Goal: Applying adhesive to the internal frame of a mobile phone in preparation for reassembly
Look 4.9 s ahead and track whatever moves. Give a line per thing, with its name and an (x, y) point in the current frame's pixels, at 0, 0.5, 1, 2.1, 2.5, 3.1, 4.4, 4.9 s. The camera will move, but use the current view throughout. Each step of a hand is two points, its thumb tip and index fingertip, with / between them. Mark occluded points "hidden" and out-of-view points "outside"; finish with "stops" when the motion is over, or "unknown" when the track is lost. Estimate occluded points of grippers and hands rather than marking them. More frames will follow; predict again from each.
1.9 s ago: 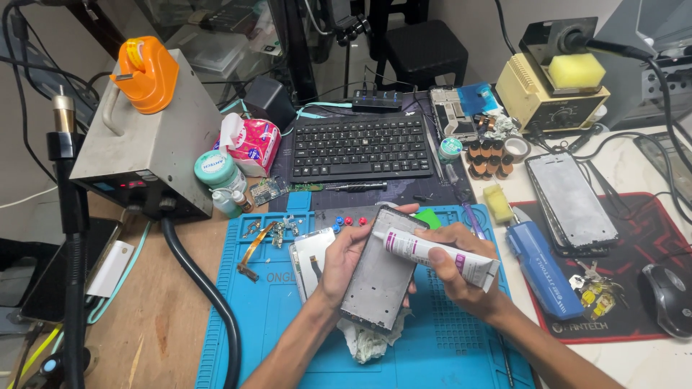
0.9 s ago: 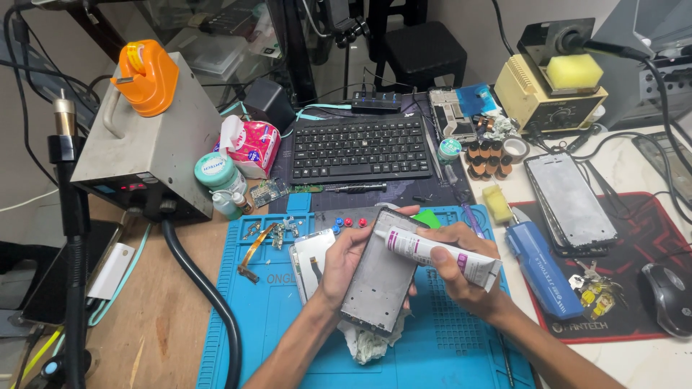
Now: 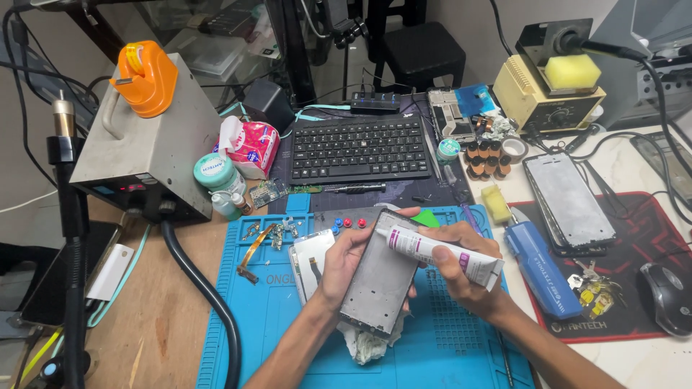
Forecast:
left hand: (370, 234)/(421, 212) (370, 234)/(421, 213) (370, 234)/(422, 212) (371, 232)/(424, 212) (372, 233)/(424, 214) (371, 233)/(423, 213) (383, 235)/(431, 241) (379, 229)/(433, 227)
right hand: (438, 246)/(429, 237) (441, 245)/(430, 236) (441, 246)/(429, 237) (444, 243)/(430, 231) (444, 242)/(431, 231) (443, 244)/(430, 234) (454, 235)/(441, 229) (453, 236)/(439, 230)

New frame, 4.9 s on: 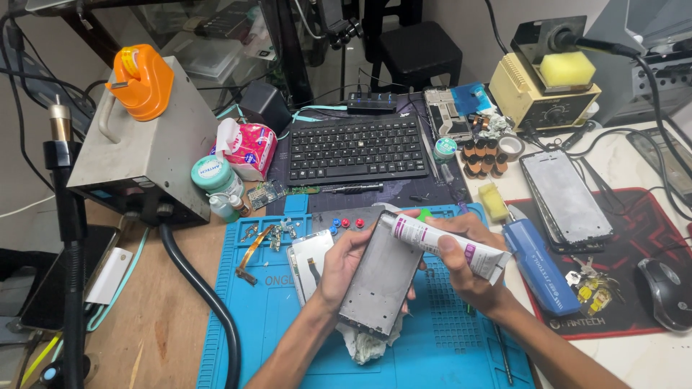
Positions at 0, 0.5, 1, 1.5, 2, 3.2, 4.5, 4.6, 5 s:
silver phone frame with black rim: (382, 273) (382, 274) (382, 273) (382, 274) (382, 274) (382, 274) (379, 268) (380, 265) (388, 230)
white and purple glue tube: (448, 243) (448, 244) (448, 245) (447, 247) (447, 247) (445, 250) (466, 214) (468, 210) (470, 194)
left hand: (375, 229)/(429, 226) (374, 232)/(426, 223) (373, 230)/(427, 220) (372, 232)/(425, 214) (371, 232)/(423, 214) (371, 235)/(422, 213) (348, 215)/(396, 207) (342, 211)/(389, 205) (319, 204)/(356, 189)
right hand: (449, 235)/(436, 229) (450, 235)/(437, 229) (446, 238)/(434, 230) (446, 238)/(434, 229) (444, 241)/(432, 231) (442, 242)/(431, 234) (469, 209)/(456, 191) (471, 205)/(458, 185) (462, 197)/(465, 168)

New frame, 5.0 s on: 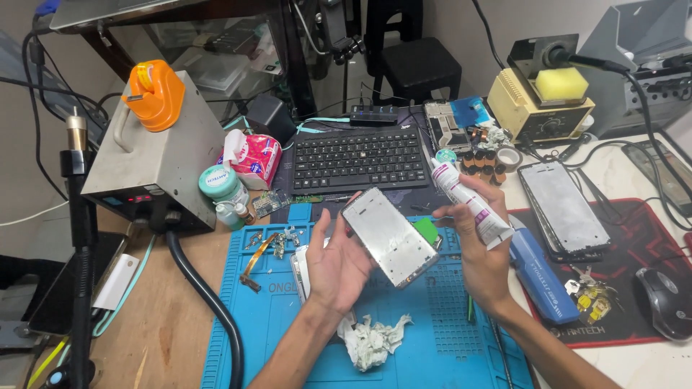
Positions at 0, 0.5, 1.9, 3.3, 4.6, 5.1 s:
silver phone frame with black rim: (389, 237) (392, 217) (394, 240) (403, 244) stops
white and purple glue tube: (468, 202) (470, 199) (448, 228) (431, 246) stops
left hand: (323, 211)/(358, 197) (323, 211)/(360, 198) (340, 215)/(405, 215) (353, 220)/(411, 204) stops
right hand: (460, 204)/(463, 177) (432, 212)/(457, 172) (456, 230)/(433, 204) (423, 247)/(414, 225) stops

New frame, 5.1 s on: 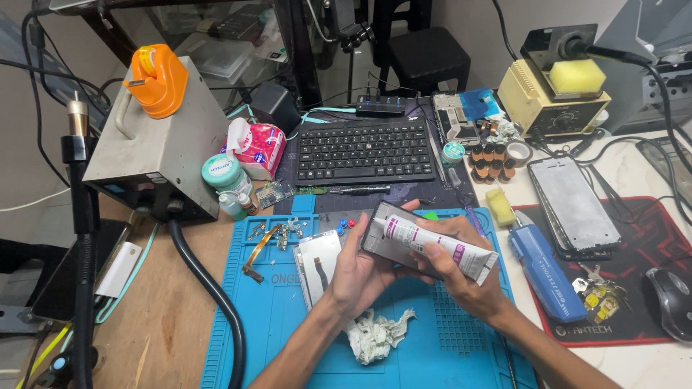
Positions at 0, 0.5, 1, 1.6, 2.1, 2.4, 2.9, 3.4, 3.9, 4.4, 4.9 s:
white and purple glue tube: (437, 244) (436, 244) (435, 245) (434, 249) (434, 250) (433, 251) (432, 253) (432, 254) (430, 257) stops
right hand: (430, 247)/(419, 222) (428, 248)/(417, 225) (427, 249)/(416, 225) (425, 252)/(413, 230) (427, 252)/(418, 233) (426, 252)/(417, 234) (424, 255)/(417, 237) (424, 257)/(417, 241) (423, 259)/(415, 239) (421, 261)/(413, 240) (421, 264)/(410, 244)

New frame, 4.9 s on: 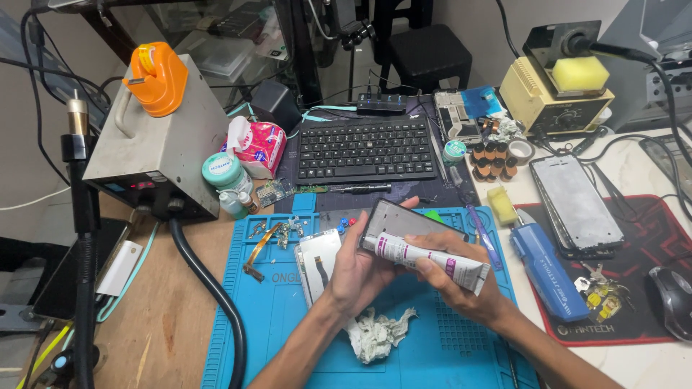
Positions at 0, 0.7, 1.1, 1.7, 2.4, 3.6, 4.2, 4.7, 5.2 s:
white and purple glue tube: (428, 259) (426, 263) (427, 263) (427, 261) (446, 241) (443, 242) stops
right hand: (421, 263)/(411, 243) (420, 267)/(408, 247) (421, 268)/(408, 247) (421, 267)/(408, 245) (438, 247)/(436, 223) (433, 246)/(427, 224) stops

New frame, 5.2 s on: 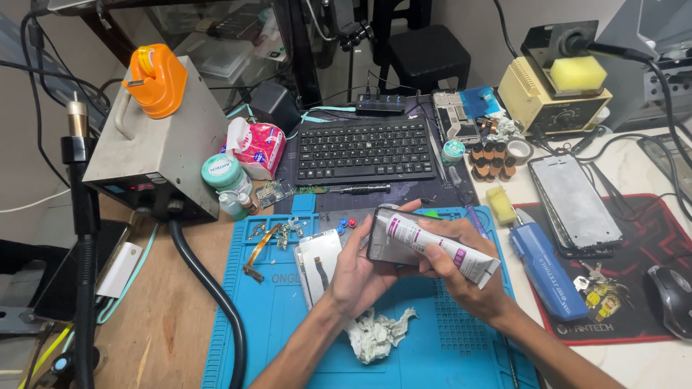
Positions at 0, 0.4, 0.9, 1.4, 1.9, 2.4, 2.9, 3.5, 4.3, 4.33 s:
silver phone frame with black rim: (416, 239) (416, 239) (416, 238) (417, 240) (418, 240) (397, 229) (378, 232) (377, 230) (384, 235) (384, 235)
white and purple glue tube: (440, 244) (440, 246) (440, 249) (442, 245) (445, 242) (480, 235) (462, 231) (454, 222) (430, 248) (430, 248)
left hand: (371, 213)/(421, 203) (371, 214)/(421, 202) (371, 213)/(420, 202) (372, 214)/(421, 204) (372, 215)/(422, 204) (347, 205)/(387, 203) (347, 231)/(372, 188) (349, 221)/(372, 189) (360, 219)/(382, 191) (361, 219)/(382, 191)
right hand: (430, 249)/(424, 229) (429, 250)/(424, 231) (429, 252)/(422, 233) (432, 249)/(425, 227) (436, 246)/(430, 223) (467, 234)/(462, 230) (450, 236)/(453, 209) (448, 225)/(439, 203) (427, 252)/(421, 231) (427, 252)/(421, 231)

